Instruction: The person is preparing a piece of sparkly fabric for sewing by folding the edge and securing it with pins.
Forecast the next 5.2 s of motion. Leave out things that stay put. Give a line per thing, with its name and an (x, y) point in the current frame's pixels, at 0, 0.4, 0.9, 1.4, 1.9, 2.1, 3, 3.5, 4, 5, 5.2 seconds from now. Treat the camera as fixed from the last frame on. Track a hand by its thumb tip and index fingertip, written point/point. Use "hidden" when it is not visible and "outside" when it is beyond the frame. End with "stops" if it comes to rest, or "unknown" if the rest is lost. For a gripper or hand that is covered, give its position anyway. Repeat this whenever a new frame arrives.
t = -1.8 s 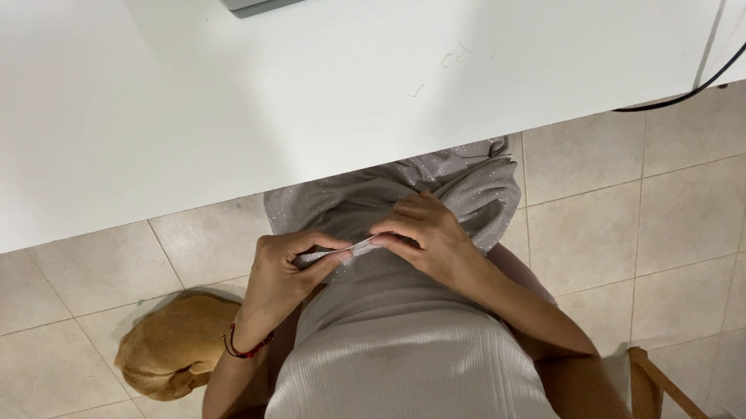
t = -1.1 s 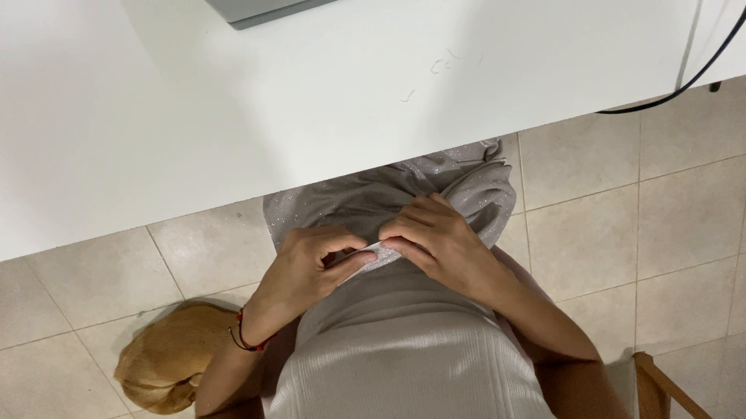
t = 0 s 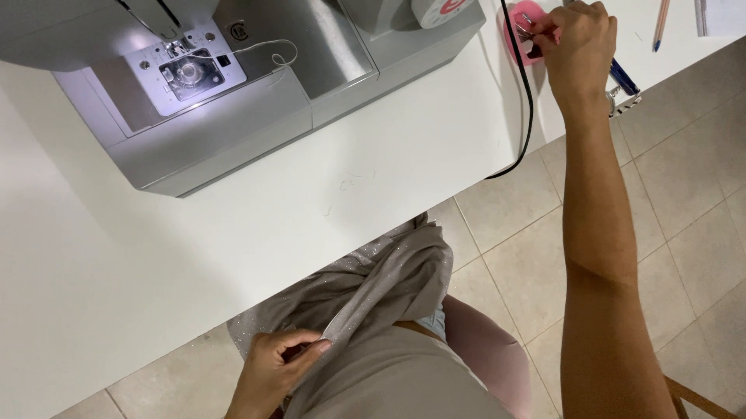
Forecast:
sparkly gray fabric: (356, 291) (353, 292) (354, 292) (351, 293) (351, 295) (349, 293) (327, 306) (336, 301) (338, 300) stops
small metal pin: hidden hidden hidden (525, 40) (555, 25) (472, 94) (326, 348) (334, 344) stops
left hand: (329, 345)/(329, 350) (329, 345)/(328, 348) (329, 344)/(328, 353) (328, 344)/(329, 350) (327, 345)/(328, 353) (326, 344)/(326, 351) (315, 347)/(325, 342) (318, 344)/(328, 335) (324, 347)/(338, 338) (327, 341)/(319, 328) (327, 344)/(318, 334)
right hand: (540, 32)/(541, 27) (543, 28)/(543, 14) (546, 25)/(543, 3) (532, 39)/(538, 34) (557, 24)/(553, 20) (478, 92)/(479, 88) (334, 347)/(329, 345) (344, 356)/(340, 344) stops

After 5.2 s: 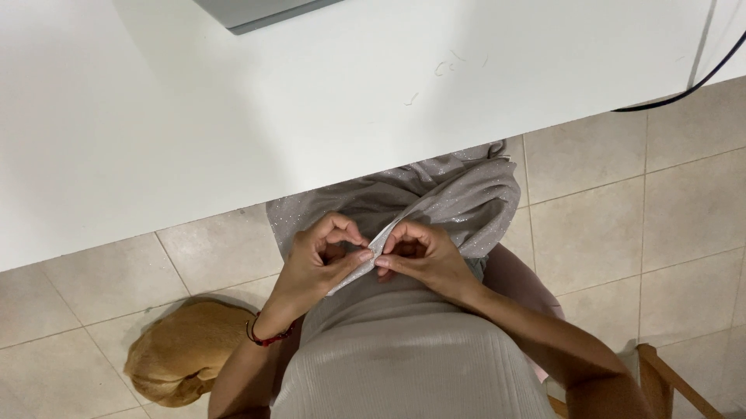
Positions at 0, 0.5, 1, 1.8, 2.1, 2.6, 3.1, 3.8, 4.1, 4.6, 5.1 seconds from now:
sparkly gray fabric: (394, 209) (383, 210) (381, 209) (388, 207) (392, 204) (398, 207) (401, 215) (421, 223) (400, 224) (389, 233) (401, 230)
left hand: (368, 254)/(361, 241) (362, 255)/(362, 240) (364, 258)/(366, 244) (365, 258)/(369, 241) (394, 254)/(394, 256) (395, 270)/(397, 265) (369, 295)/(368, 292) (333, 316)/(333, 309) (340, 317)/(339, 314) (328, 329)/(327, 322) (308, 356)/(310, 355)
right hand: (378, 269)/(383, 255) (388, 246)/(385, 239) (392, 251)/(395, 243) (402, 245)/(399, 238) (403, 247)/(402, 237) (433, 238)/(433, 228) (446, 241)/(460, 214) (529, 290)/(517, 249) (413, 273)/(408, 252) (462, 200)/(456, 191) unknown

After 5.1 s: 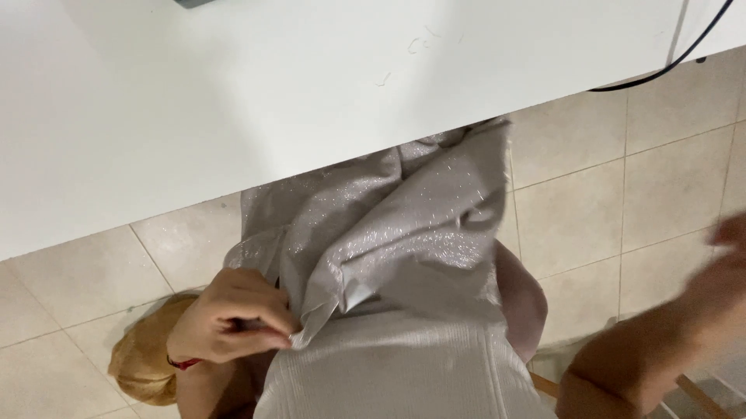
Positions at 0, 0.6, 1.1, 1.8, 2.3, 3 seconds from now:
sparkly gray fabric: (379, 227) (373, 226) (358, 212) (350, 212) (352, 212) (374, 201)
left hand: (283, 362)/(286, 360) (302, 321)/(302, 323) (318, 296)/(325, 297) (312, 298)/(324, 298) (306, 295)/(319, 295) (384, 255)/(387, 256)

